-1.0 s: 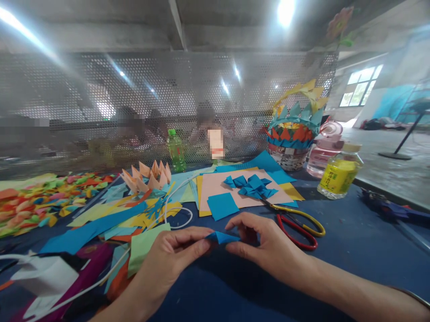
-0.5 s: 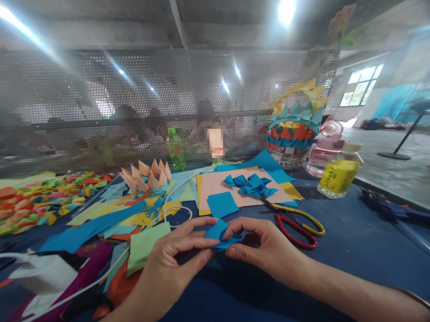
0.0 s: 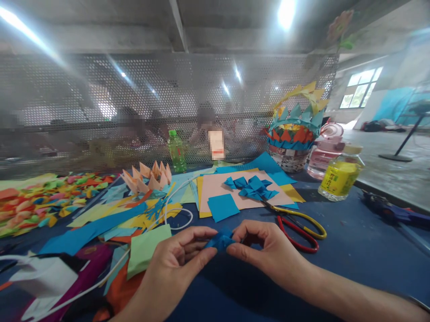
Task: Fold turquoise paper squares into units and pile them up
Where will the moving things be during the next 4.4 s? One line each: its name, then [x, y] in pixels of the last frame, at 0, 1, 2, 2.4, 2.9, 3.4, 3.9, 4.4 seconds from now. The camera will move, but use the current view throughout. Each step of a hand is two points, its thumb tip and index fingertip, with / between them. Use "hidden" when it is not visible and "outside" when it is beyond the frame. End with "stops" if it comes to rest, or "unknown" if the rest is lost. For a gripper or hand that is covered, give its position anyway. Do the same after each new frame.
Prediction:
folded turquoise paper unit: [222, 241] [223, 239] [223, 248] [222, 247] [218, 246] [220, 254] [220, 253] [222, 262]
left hand: [216, 248]/[218, 235] [215, 248]/[213, 253] [224, 255]/[226, 251] [219, 245]/[219, 259] [214, 241]/[213, 258] [220, 249]/[215, 265] [218, 259]/[202, 274] [214, 260]/[217, 262]
right hand: [227, 248]/[235, 251] [230, 247]/[241, 251] [230, 255]/[241, 258] [226, 256]/[237, 255] [228, 247]/[232, 233] [224, 258]/[229, 262] [229, 259]/[230, 264] [237, 268]/[226, 258]

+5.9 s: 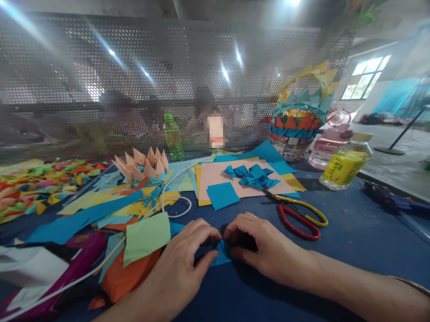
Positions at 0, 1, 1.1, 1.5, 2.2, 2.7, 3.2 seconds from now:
left hand: [213, 247]/[220, 246] [209, 250]/[222, 262] [210, 252]/[221, 265] [211, 250]/[224, 258] [203, 255]/[221, 265] [200, 256]/[220, 262] [193, 269]/[218, 261]
right hand: [236, 253]/[228, 244] [238, 246]/[228, 257] [239, 246]/[228, 258] [239, 247]/[227, 258] [239, 251]/[233, 263] [240, 249]/[234, 262] [240, 250]/[238, 262]

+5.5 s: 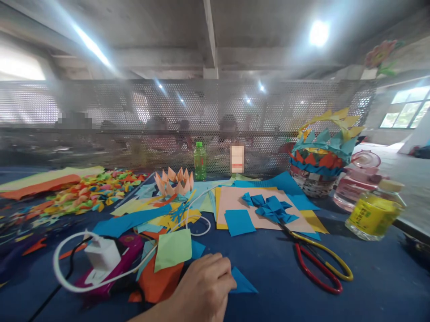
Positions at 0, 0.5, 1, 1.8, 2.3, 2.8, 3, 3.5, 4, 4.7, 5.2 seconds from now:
folded turquoise paper unit: [241, 283] [242, 282] [241, 281] [236, 245] [234, 250] [236, 251] [235, 252] [237, 251] [234, 252] [235, 249] [237, 245]
left hand: [222, 286]/[234, 297] [234, 265]/[242, 258] [237, 283]/[241, 274] [241, 250]/[236, 257] [240, 263]/[231, 265] [243, 249]/[234, 266] [244, 249]/[234, 266] [239, 248]/[233, 265] [240, 256]/[232, 270] [238, 255]/[226, 267] [238, 252]/[225, 264]

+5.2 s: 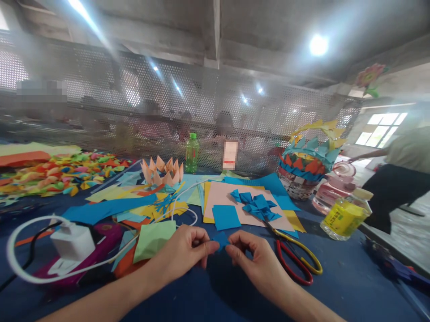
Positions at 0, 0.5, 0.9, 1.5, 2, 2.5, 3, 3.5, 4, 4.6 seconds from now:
folded turquoise paper unit: [222, 240] [222, 237] [221, 232] [228, 227] [256, 180] [248, 196] stops
turquoise paper square: [226, 216] [226, 216] [226, 216] [226, 216] [226, 216] [226, 216] [225, 217] [226, 215] [226, 215] [211, 239]
left hand: [224, 246]/[209, 257] [221, 237]/[206, 254] [216, 230]/[206, 246] [216, 229]/[203, 246] [217, 231]/[213, 249] [219, 237]/[214, 256] [219, 239]/[215, 258] [219, 239]/[216, 258] [222, 240]/[215, 257] [216, 232]/[215, 232]
right hand: [226, 246]/[229, 255] [228, 241]/[231, 250] [231, 238]/[228, 234] [236, 231]/[234, 224] [266, 188]/[263, 187] [235, 222]/[228, 211] [234, 228]/[226, 214] [235, 221]/[227, 216] [239, 213]/[237, 218] [235, 244]/[215, 237]

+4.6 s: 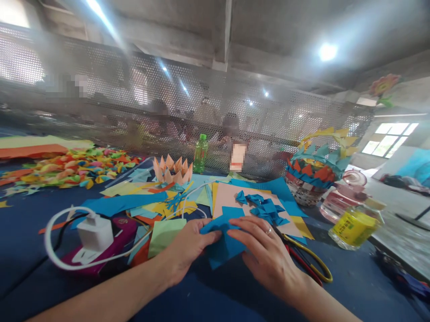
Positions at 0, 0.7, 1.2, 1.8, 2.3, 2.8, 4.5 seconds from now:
left hand: [231, 231]/[228, 232] [235, 225]/[236, 243] [237, 238]/[235, 237] [235, 239]/[233, 237] [237, 240]/[233, 240] [233, 249]/[231, 240] [231, 248]/[230, 244]
right hand: [248, 244]/[229, 236] [240, 232]/[247, 241] [241, 231]/[250, 239] [238, 232]/[236, 240] [237, 236]/[241, 245] [236, 238]/[241, 249] [231, 245]/[232, 253]

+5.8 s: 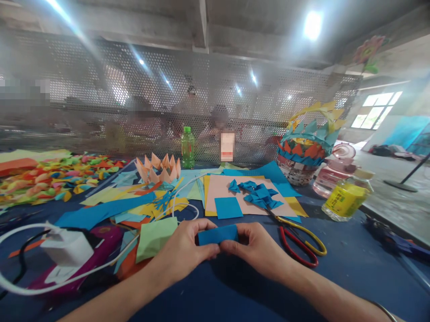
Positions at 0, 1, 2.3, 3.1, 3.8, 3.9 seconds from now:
turquoise paper square: [218, 235] [221, 228] [219, 234] [219, 238] [219, 251] [220, 254]
left hand: [219, 250]/[221, 241] [222, 241]/[214, 247] [220, 219]/[215, 225] [222, 237]/[219, 222] [213, 249]/[218, 219] [214, 251]/[219, 222]
right hand: [221, 245]/[225, 252] [225, 236]/[232, 244] [235, 226]/[241, 234] [233, 231]/[232, 235] [235, 248]/[232, 261] [239, 250]/[235, 264]

